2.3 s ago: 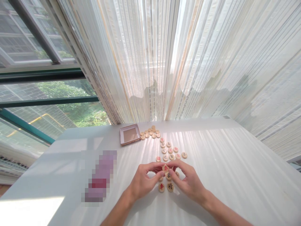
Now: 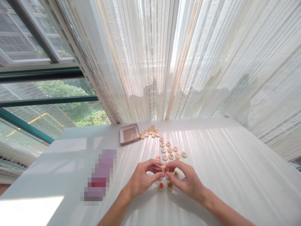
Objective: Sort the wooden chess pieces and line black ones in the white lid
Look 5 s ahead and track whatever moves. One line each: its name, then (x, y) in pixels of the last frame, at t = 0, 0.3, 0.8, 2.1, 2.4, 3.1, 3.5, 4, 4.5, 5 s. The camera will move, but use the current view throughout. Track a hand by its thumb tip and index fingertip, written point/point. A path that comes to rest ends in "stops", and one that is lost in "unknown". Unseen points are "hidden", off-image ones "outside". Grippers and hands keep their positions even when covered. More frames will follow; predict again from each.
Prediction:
round wooden chess piece with red character: (164, 169) (166, 171) (165, 170) (163, 168) (163, 168) (160, 165) (147, 159) (152, 174) (152, 176) (152, 178)
left hand: (164, 175)/(165, 167) (166, 177)/(167, 171) (165, 175)/(165, 169) (161, 168)/(163, 164) (163, 172)/(163, 164) (161, 169)/(160, 163) (151, 161)/(150, 157) (156, 173)/(155, 172) (154, 174)/(156, 175) (153, 174)/(155, 176)
right hand: (168, 174)/(167, 170) (167, 172)/(169, 173) (169, 169)/(167, 172) (169, 171)/(164, 165) (169, 171)/(164, 164) (170, 170)/(165, 168) (178, 159)/(173, 156) (191, 141)/(189, 140) stops

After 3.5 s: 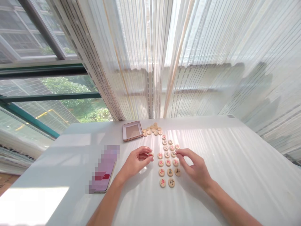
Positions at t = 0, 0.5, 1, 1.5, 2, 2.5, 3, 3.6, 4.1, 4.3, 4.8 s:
round wooden chess piece with red character: (150, 155) (154, 170) (154, 172) stops
round wooden chess piece with red character: (160, 132) (160, 132) (160, 132) (160, 132) (160, 132) (160, 132) (160, 132) (170, 143) (163, 159) (163, 163) (163, 165)
left hand: (154, 158)/(152, 154) (158, 169)/(157, 169) (156, 170)/(158, 172) (155, 170)/(157, 172) (155, 169)/(157, 171) (153, 157)/(154, 159) (149, 152)/(151, 154) (150, 152)/(151, 154) (160, 163)/(161, 159) (163, 165)/(163, 160) (164, 166)/(164, 163)
right hand: (180, 156)/(176, 153) (193, 140)/(192, 138) (194, 139)/(192, 138) (194, 139)/(192, 139) (194, 140)/(192, 139) (185, 139)/(183, 138) (159, 130)/(159, 127) (169, 142)/(167, 139) (170, 163)/(164, 157) (170, 167)/(163, 161) (168, 169)/(164, 165)

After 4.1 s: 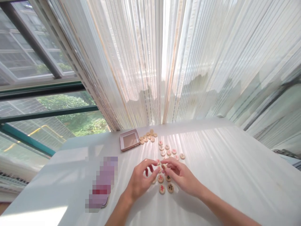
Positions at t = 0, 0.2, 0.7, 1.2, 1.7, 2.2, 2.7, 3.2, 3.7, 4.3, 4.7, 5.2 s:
round wooden chess piece with red character: (160, 165) (160, 168) (160, 170) (151, 161) (161, 172) (162, 170) (161, 171) (163, 176) (164, 177) (162, 172) (161, 171) (161, 174)
left hand: (158, 169)/(158, 165) (160, 171)/(160, 166) (162, 172)/(161, 169) (152, 160)/(151, 157) (163, 175)/(164, 170) (162, 173)/(162, 167) (163, 177)/(163, 168) (166, 182)/(164, 176) (166, 183)/(165, 177) (164, 179)/(162, 171) (162, 173)/(162, 170) (162, 171)/(160, 172)
right hand: (166, 168)/(161, 163) (166, 172)/(160, 167) (165, 174)/(161, 171) (172, 164)/(169, 161) (166, 176)/(162, 169) (168, 172)/(163, 168) (166, 173)/(162, 171) (164, 176)/(165, 177) (166, 173)/(166, 178) (165, 174)/(161, 171) (166, 175)/(162, 172) (165, 178)/(161, 173)

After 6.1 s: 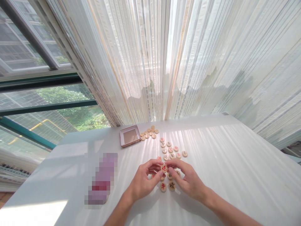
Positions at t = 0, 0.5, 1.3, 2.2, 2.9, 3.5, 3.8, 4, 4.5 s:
round wooden chess piece with red character: (164, 168) (167, 170) (165, 169) (164, 174) (166, 170) (167, 172) (165, 170) (162, 168) (153, 162)
left hand: (164, 171)/(165, 165) (166, 175)/(167, 169) (165, 173)/(166, 167) (162, 169)/(164, 171) (165, 174)/(166, 166) (166, 178)/(169, 170) (164, 174)/(166, 167) (160, 168)/(162, 167) (155, 161)/(154, 160)
right hand: (171, 169)/(165, 165) (168, 172)/(167, 171) (169, 172)/(166, 168) (167, 177)/(164, 172) (170, 171)/(167, 168) (168, 171)/(170, 173) (169, 169)/(167, 171) (170, 169)/(165, 168) (172, 165)/(170, 166)

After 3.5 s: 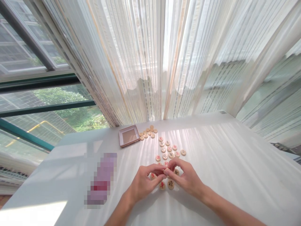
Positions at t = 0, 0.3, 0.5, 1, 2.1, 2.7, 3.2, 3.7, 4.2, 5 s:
round wooden chess piece with red character: (166, 170) (164, 169) (161, 166) (152, 161) (153, 165) stops
left hand: (165, 176)/(168, 168) (162, 172)/(165, 165) (159, 167)/(161, 165) (154, 159)/(153, 158) (152, 162)/(153, 162) (153, 164)/(154, 164) (152, 164)/(155, 164) (151, 162)/(154, 163) (153, 167)/(153, 163) (145, 154)/(147, 156)
right hand: (167, 169)/(169, 171) (168, 167)/(166, 169) (168, 167)/(164, 166) (171, 163)/(168, 164) (172, 163)/(169, 164) (171, 164)/(167, 164) (163, 175)/(158, 168) (166, 173)/(159, 167) (169, 172)/(162, 169) (183, 145)/(180, 144)

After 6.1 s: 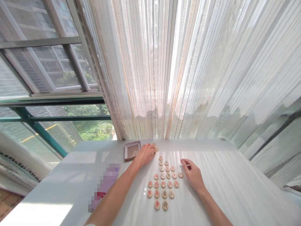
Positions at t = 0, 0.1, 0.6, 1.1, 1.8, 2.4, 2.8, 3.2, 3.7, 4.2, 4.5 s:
round wooden chess piece with red character: hidden hidden hidden hidden (165, 168) (161, 187) (159, 187) (160, 186) (146, 169) (158, 185) (159, 186)
left hand: (155, 153)/(157, 155) (155, 153)/(157, 154) (155, 153)/(157, 153) (157, 149)/(159, 149) (165, 170)/(166, 166) (161, 188)/(163, 187) (158, 187)/(159, 186) (159, 192)/(162, 184) (146, 172)/(147, 167) (158, 190)/(160, 183) (158, 189)/(161, 184)
right hand: (183, 161)/(181, 161) (183, 161)/(181, 162) (183, 161)/(181, 162) (183, 161)/(181, 162) (176, 171)/(173, 168) (165, 191)/(161, 186) (161, 193)/(159, 188) (163, 192)/(161, 185) (173, 177)/(170, 174) (165, 190)/(160, 184) (164, 191)/(160, 184)

